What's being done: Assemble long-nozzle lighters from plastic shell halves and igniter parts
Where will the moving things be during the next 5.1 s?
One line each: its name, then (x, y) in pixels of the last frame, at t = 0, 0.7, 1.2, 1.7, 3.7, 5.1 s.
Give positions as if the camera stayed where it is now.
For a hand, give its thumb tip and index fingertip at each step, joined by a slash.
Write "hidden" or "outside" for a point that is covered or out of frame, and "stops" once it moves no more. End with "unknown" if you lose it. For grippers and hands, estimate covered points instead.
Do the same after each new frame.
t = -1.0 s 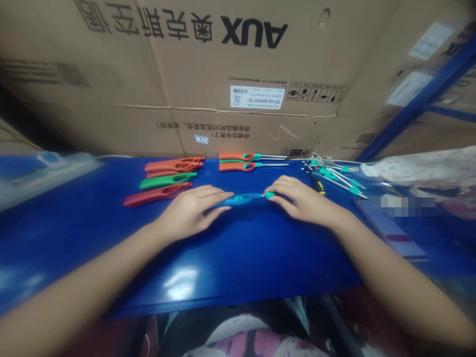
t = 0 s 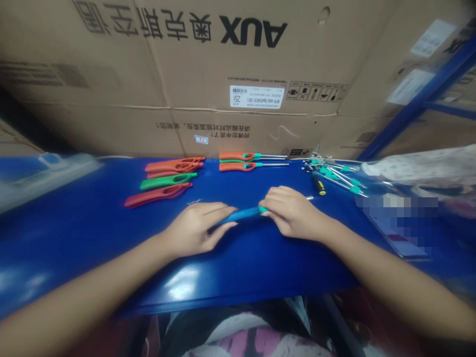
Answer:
blue long-nozzle lighter: (247, 213) (246, 203) (246, 206) (246, 207) (255, 211) (251, 216)
black and yellow screwdriver: (318, 184) (318, 184) (318, 184) (318, 184) (332, 158) (191, 180)
left hand: (233, 226)/(240, 215) (237, 216)/(236, 199) (235, 216)/(228, 214) (238, 217)/(234, 204) (233, 217)/(238, 202) (232, 227)/(247, 213)
right hand: (264, 212)/(259, 211) (270, 199)/(269, 198) (263, 206)/(263, 205) (265, 207)/(264, 206) (325, 159)/(327, 157) (213, 176)/(222, 174)

